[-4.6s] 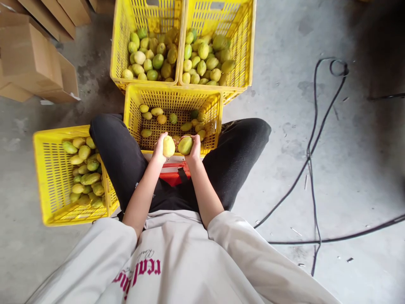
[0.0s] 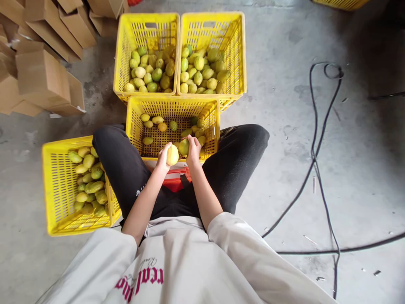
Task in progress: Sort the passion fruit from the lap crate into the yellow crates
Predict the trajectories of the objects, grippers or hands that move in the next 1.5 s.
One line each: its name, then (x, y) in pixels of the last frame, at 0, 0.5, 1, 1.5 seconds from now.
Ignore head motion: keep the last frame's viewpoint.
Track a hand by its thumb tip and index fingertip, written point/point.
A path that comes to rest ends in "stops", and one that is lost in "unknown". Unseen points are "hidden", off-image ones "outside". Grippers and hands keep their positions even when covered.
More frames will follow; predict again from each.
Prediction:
left hand: (173, 139)/(172, 146) (170, 136)/(171, 146) (164, 134)/(166, 139) (165, 132)/(171, 139)

